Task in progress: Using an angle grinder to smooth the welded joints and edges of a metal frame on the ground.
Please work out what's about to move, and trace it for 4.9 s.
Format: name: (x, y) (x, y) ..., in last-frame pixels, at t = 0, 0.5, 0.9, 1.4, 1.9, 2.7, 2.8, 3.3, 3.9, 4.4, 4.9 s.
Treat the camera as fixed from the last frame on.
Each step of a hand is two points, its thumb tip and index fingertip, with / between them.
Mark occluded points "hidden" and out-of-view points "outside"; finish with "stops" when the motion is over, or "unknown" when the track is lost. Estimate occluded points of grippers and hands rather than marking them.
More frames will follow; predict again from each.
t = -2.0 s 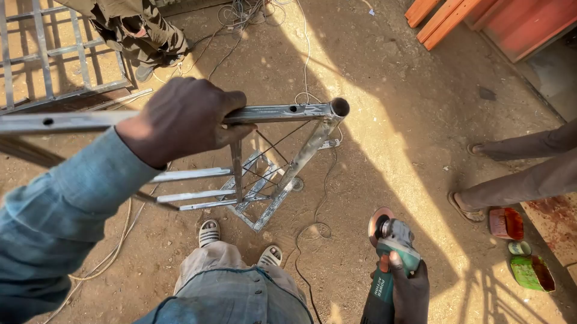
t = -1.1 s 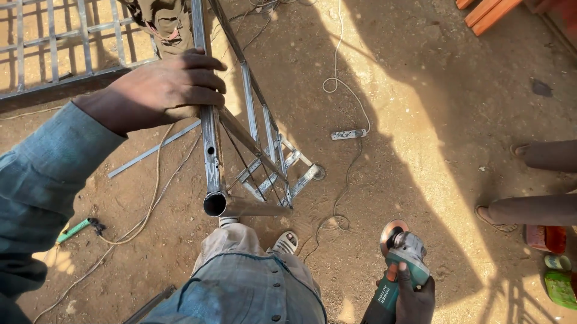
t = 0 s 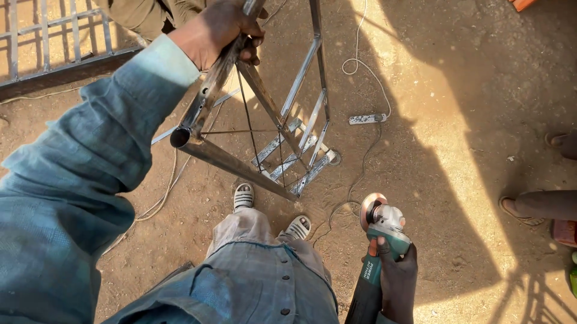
welded metal frame: (266, 106) (295, 102) (300, 99) (300, 101) (294, 94) (292, 93) (295, 91) (304, 77) (303, 80) (333, 77) (332, 64)
green angle grinder: (377, 252) (382, 262) (380, 257) (380, 257) (378, 247) (318, 121) (317, 121) (313, 133) (313, 127) (311, 151) (318, 135)
left hand: (257, 30)/(266, 22) (317, 32)/(313, 34) (328, 15)/(317, 24) (320, 32)/outside (221, 33)/(205, 59) (235, 44)/(241, 56) (238, 47)/(247, 51) (251, 51)/(264, 47) (261, 56)/(278, 55) (294, 42)/(297, 52) (288, 30)/(291, 36)
right hand: (379, 237)/(389, 237) (386, 250)/(394, 249) (382, 244)/(392, 243) (382, 244)/(392, 242) (378, 236)/(391, 231) (323, 108)/(339, 86) (325, 107)/(336, 90) (324, 121)/(334, 110) (328, 115)/(342, 102) (325, 139)/(330, 136) (332, 119)/(341, 113)

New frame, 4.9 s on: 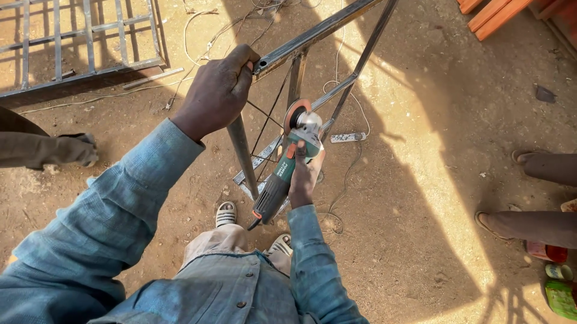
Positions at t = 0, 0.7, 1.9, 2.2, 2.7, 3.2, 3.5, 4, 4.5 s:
welded metal frame: (294, 95) (290, 96) (295, 66) (298, 69) (297, 78) (302, 81) (300, 82) (297, 82) (303, 68)
green angle grinder: (290, 157) (286, 168) (281, 153) (279, 154) (270, 161) (274, 160) (271, 160) (270, 159) (293, 144)
left hand: (250, 64)/(255, 68) (248, 63)/(254, 66) (228, 68)/(229, 27) (235, 62)/(228, 37) (229, 65)/(227, 44) (216, 68)/(225, 51) (212, 67)/(222, 51) (212, 64)/(223, 49) (224, 68)/(229, 48)
right hand: (302, 143)/(313, 136) (299, 153)/(302, 149) (275, 144)/(306, 124) (269, 137)/(307, 118) (252, 152)/(301, 128) (255, 151)/(308, 127) (251, 152)/(307, 127) (252, 152)/(307, 131) (277, 135)/(321, 119)

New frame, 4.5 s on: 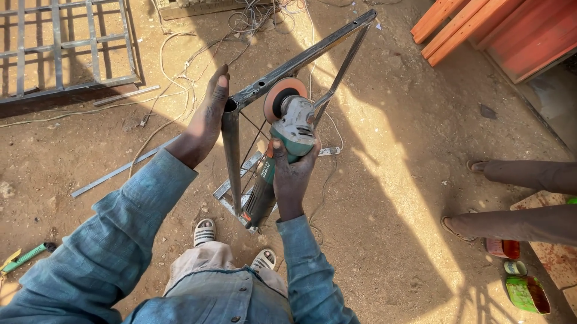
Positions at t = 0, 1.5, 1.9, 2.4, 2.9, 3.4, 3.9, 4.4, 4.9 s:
welded metal frame: (290, 81) (302, 101) (306, 107) (306, 107) (299, 101) (299, 103) (308, 99) (309, 105) (311, 108)
green angle grinder: (281, 148) (338, 109) (348, 102) (333, 117) (327, 117) (360, 77) (382, 68) (394, 65) (380, 86)
left hand: (222, 78)/(223, 63) (261, 70)/(251, 101) (262, 78)/(250, 109) (261, 75)/(248, 105) (260, 79)/(241, 101) (264, 84)/(240, 101) (269, 73)/(255, 103) (269, 75)/(253, 107) (281, 67)/(263, 96)
right hand: (268, 139)/(305, 126) (348, 97)/(347, 88) (366, 86)/(357, 78) (340, 107)/(338, 96) (334, 106)/(333, 93) (378, 57)/(370, 53) (386, 43)/(390, 36) (385, 36)/(381, 31) (380, 59)/(384, 61)

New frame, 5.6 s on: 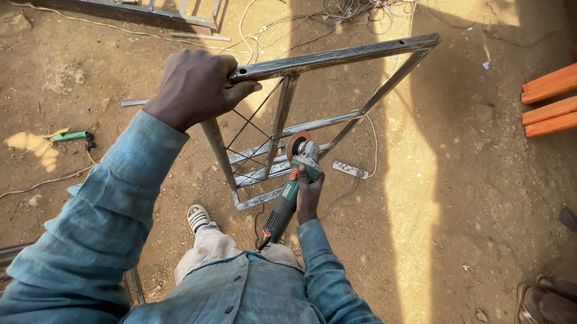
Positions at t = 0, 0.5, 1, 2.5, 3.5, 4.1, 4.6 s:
welded metal frame: (278, 131) (279, 123) (283, 124) (247, 161) (179, 191) (187, 203) (171, 219)
green angle grinder: (294, 182) (288, 181) (309, 172) (357, 231) (346, 220) (343, 224) (351, 228)
left hand: (260, 88)/(223, 91) (260, 82)/(225, 84) (256, 87)/(224, 89) (254, 42)/(250, 43) (73, 205)/(66, 190) (188, 202)/(181, 202) (149, 234)/(130, 242)
right hand: (301, 167)/(310, 164) (300, 168)/(303, 166) (329, 158)/(321, 154) (384, 226)/(368, 214) (372, 206)/(357, 199) (370, 211)/(354, 203) (376, 218)/(361, 206)

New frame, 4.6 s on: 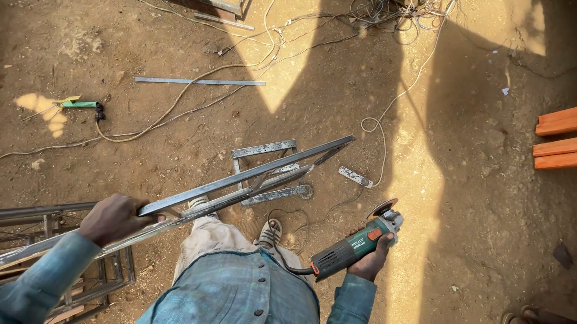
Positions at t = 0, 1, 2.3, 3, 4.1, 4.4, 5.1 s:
welded metal frame: (185, 207) (253, 178) (245, 176) (251, 174) stops
green angle grinder: (362, 240) (338, 207) (258, 182) (286, 171) (322, 173) stops
left hand: (162, 219)/(143, 225) (221, 191)/(209, 177) (211, 200)/(210, 177) (211, 199)/(210, 179) (212, 199)/(211, 180) (212, 202)/(211, 183) (214, 205)/(210, 185)
right hand: (390, 235)/(375, 219) (339, 183)/(356, 190) (242, 192)/(267, 168) (272, 180)/(295, 161) (305, 174)/(332, 161) (300, 177)/(323, 165) (297, 169)/(322, 152)

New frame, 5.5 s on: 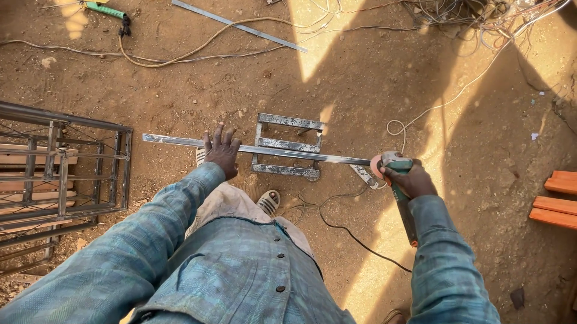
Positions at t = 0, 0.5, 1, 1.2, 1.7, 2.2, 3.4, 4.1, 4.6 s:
welded metal frame: (281, 153) (283, 152) (282, 151) (281, 150) (283, 150) (283, 148) (273, 151) (259, 141) (255, 136)
green angle grinder: (398, 178) (370, 170) (360, 167) (354, 170) (366, 170) (340, 170) (260, 159) (248, 148) (253, 141)
left hand: (236, 167)/(238, 146) (236, 166)/(238, 144) (234, 164)/(238, 143) (234, 163)/(237, 142) (235, 163)/(238, 142) (210, 147)/(212, 133) (173, 135)/(171, 127) (167, 131)/(167, 122) (165, 130)/(165, 120)
right hand: (380, 169)/(409, 163) (355, 167)/(379, 156) (343, 169)/(370, 159) (335, 173)/(363, 160) (349, 170)/(377, 161) (324, 170)/(356, 156) (240, 162)/(276, 143) (226, 149)/(264, 135) (232, 143)/(269, 130)

